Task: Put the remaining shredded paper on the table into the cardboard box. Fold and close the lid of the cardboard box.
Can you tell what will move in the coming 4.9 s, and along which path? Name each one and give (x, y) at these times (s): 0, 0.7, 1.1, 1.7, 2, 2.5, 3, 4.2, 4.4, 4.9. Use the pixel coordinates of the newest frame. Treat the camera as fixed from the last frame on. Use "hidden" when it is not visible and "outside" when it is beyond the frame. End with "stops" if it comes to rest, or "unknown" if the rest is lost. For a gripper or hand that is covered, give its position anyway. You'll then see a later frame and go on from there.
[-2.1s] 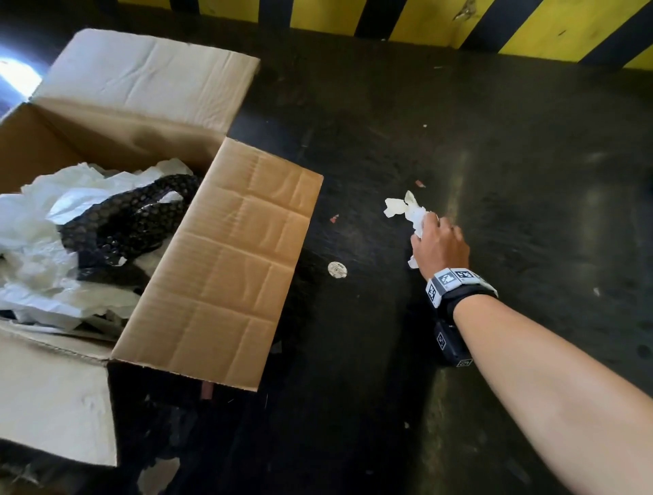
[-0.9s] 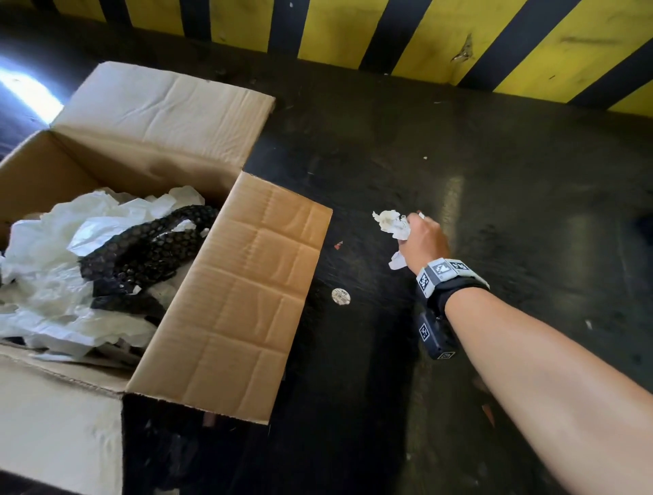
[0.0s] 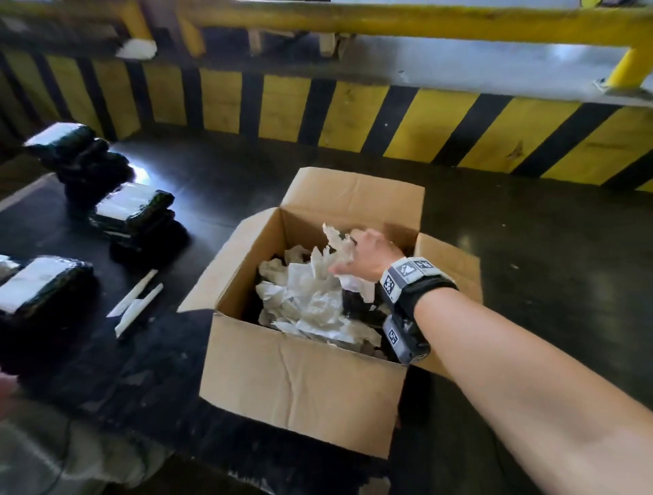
cardboard box: (326, 306) (326, 306) (331, 302) (331, 300) (300, 309) (321, 302) (318, 299) (338, 278) (338, 276) (325, 291)

